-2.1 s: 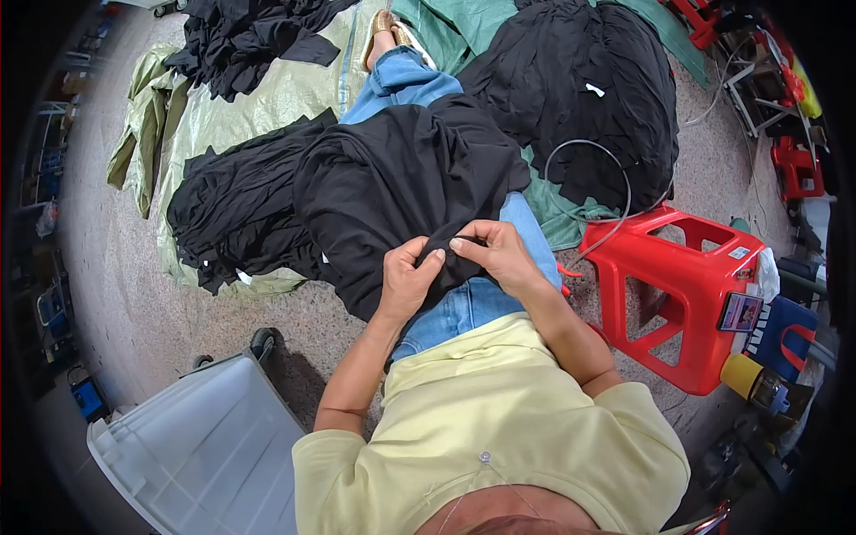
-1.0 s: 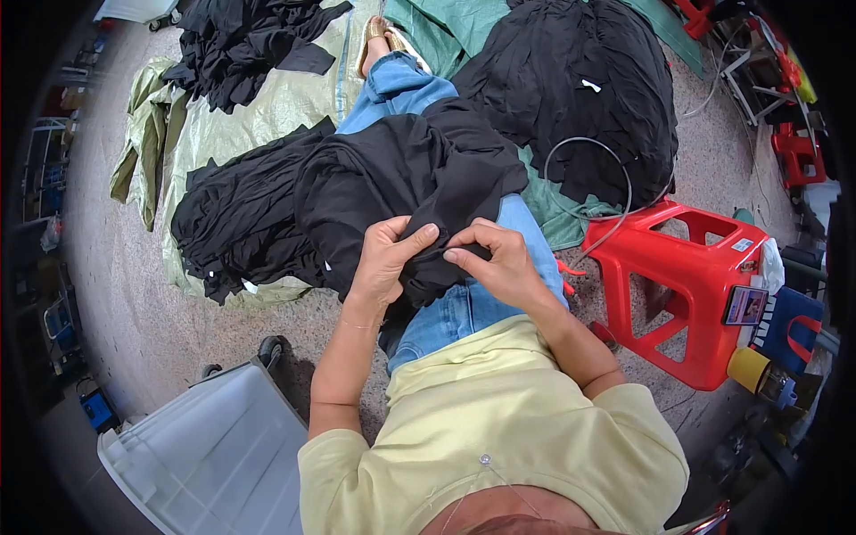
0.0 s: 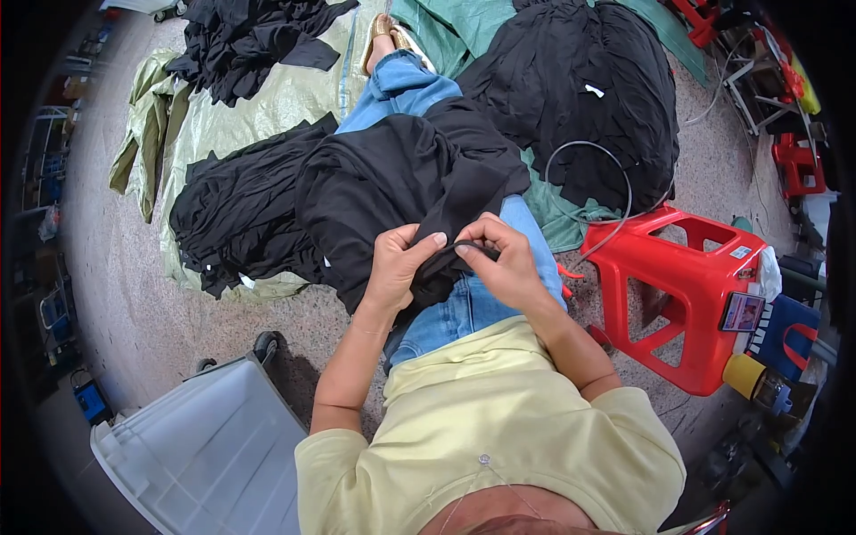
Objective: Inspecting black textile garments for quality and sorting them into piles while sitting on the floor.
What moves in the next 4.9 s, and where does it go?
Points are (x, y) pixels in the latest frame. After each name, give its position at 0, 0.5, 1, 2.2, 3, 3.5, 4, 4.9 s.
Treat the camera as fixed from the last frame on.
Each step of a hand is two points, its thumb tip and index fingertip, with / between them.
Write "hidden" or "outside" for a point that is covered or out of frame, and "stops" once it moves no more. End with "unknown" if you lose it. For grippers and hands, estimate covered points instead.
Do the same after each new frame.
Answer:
black garment: (408, 203) (407, 203) (405, 206) (566, 275) hidden hidden hidden hidden
black garment: hidden hidden hidden (391, 178) (416, 171) (456, 167) (455, 163) (432, 194)
left hand: (445, 235)/(446, 242) (445, 245)/(440, 255) (443, 251)/(442, 254) (396, 321)/(415, 286) (398, 200)/(398, 193) (426, 232)/(398, 186) (303, 206)/(300, 190) (412, 207)/(412, 201)
right hand: (460, 252)/(460, 245) (461, 258)/(458, 245) (461, 252)/(458, 244) (769, 71)/(747, 23) (530, 177)/(517, 156) (582, 193)/(580, 188) (630, 126)/(644, 116) (505, 193)/(488, 172)

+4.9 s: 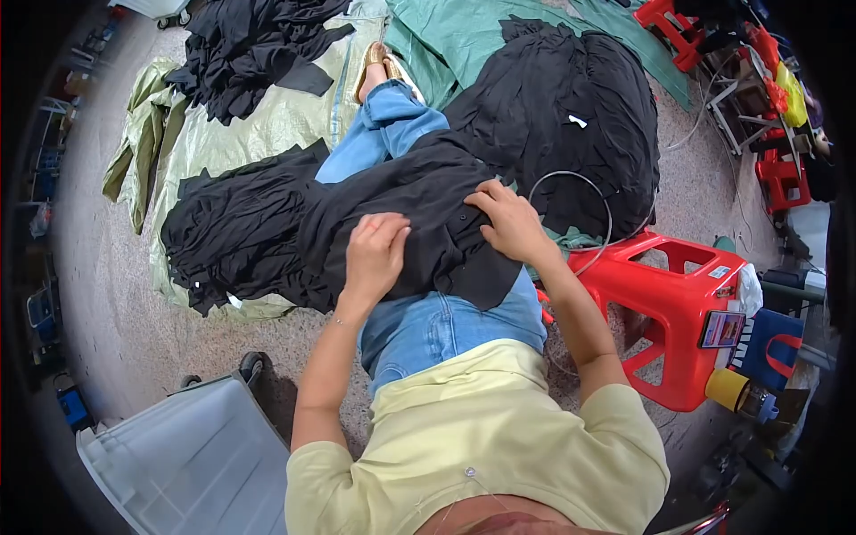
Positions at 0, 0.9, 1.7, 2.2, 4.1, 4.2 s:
black garment: (417, 225) (401, 224) (419, 215) (375, 235) (402, 236) (403, 233)
left hand: (398, 236)/(398, 230) (420, 190)/(434, 198) (441, 224)/(440, 227) (436, 236)/(440, 241) (406, 247)/(412, 257) (403, 244)/(411, 260)
right hand: (487, 223)/(471, 203) (427, 248)/(448, 232) (446, 255)/(447, 243) (454, 257)/(449, 248) (441, 272)/(443, 265) (441, 276)/(443, 270)

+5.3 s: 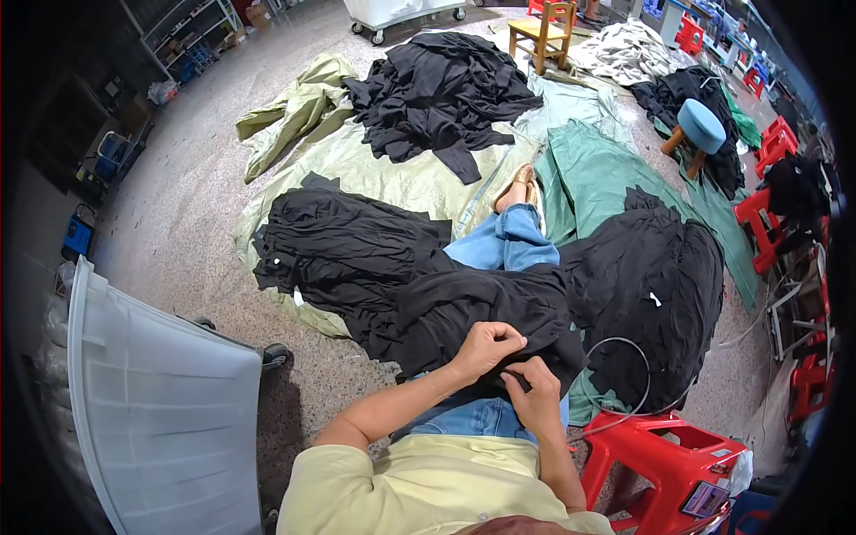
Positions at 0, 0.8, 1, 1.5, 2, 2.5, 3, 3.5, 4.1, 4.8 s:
left hand: (524, 341)/(523, 345) (516, 358)/(514, 363) (516, 362)/(513, 363) (509, 358)/(511, 361) (504, 357)/(508, 357) (511, 364)/(512, 363) (508, 362)/(510, 367) (513, 367)/(498, 386) (528, 350)/(526, 354) (518, 333)/(513, 342)
right hand: (507, 376)/(513, 369) (522, 369)/(526, 362) (522, 370)/(527, 363) (521, 359)/(518, 353) (519, 362)/(522, 357) (521, 361)/(521, 361) (517, 363)/(517, 363) (488, 391)/(492, 384) (518, 369)/(524, 366) (525, 373)/(528, 367)

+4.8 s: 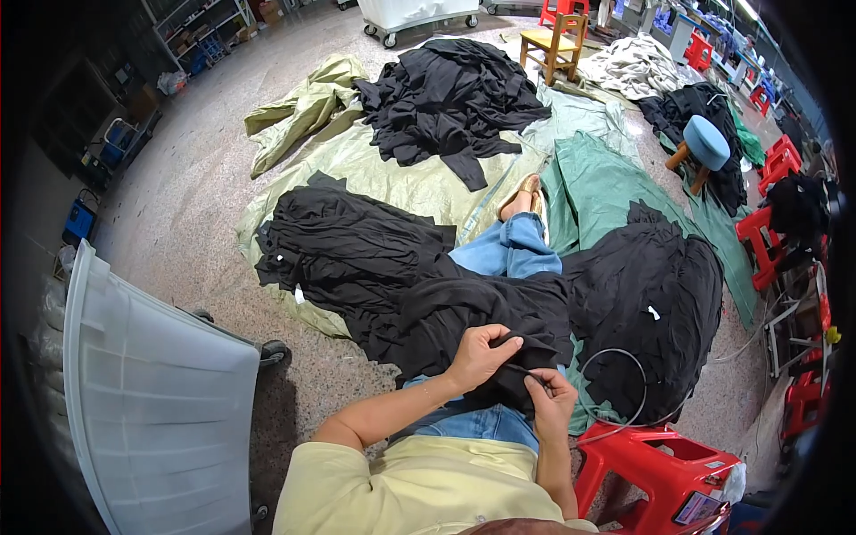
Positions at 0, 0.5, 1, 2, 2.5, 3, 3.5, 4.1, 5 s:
black garment: (484, 324) (482, 325) (490, 335) (493, 334) (493, 335) (582, 429) (467, 108) hidden hidden
left hand: (520, 339)/(515, 348) (518, 366)/(515, 371) (509, 374)/(498, 379) (503, 378)/(504, 381) (507, 368)/(510, 358) (435, 428)/(455, 412) (485, 196)/(478, 178) (467, 372)/(482, 325) unknown
right hand: (525, 379)/(528, 373) (524, 379)/(527, 376) (513, 386)/(519, 375) (517, 376)/(511, 375) (500, 409)/(508, 391) (737, 335)/(741, 305) (549, 256)/(551, 227) (567, 362)/(567, 338) (653, 360)/(664, 344)

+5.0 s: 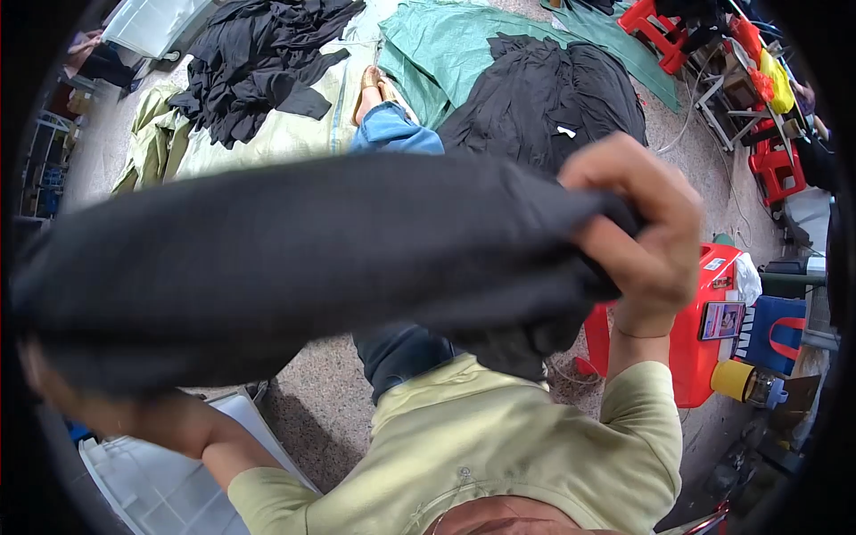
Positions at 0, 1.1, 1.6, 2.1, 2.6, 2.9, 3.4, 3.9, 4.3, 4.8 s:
black garment: (334, 261) (410, 254) (415, 248) (410, 250) (414, 250) (413, 253) stops
right hand: (565, 215)/(571, 186) (472, 300)/(478, 287) (459, 204)/(446, 196) (444, 220)/(451, 214) (442, 267)/(444, 259) (445, 267)/(442, 259) (444, 271)/(441, 265) (444, 265)/(447, 262) stops

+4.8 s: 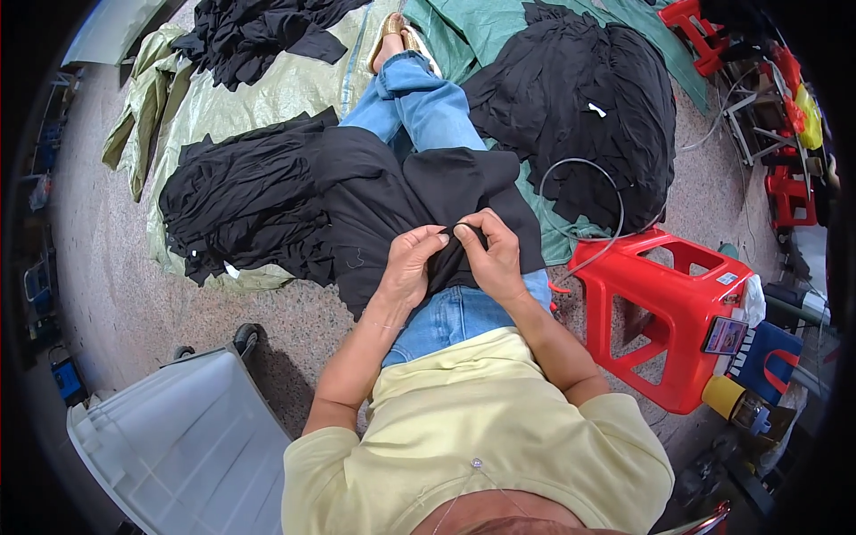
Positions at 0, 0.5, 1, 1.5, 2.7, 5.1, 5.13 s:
left hand: (446, 237)/(451, 231) (435, 224)/(435, 234) (454, 200)/(458, 213) (453, 228)/(454, 235) (453, 254)/(450, 252) (457, 239)/(461, 239) (457, 238)/(460, 239)
right hand: (458, 230)/(463, 228) (456, 255)/(464, 248) (450, 261)/(457, 254) (470, 248)/(472, 238) (472, 252)/(469, 244) (474, 261)/(478, 249) (474, 262)/(478, 249)

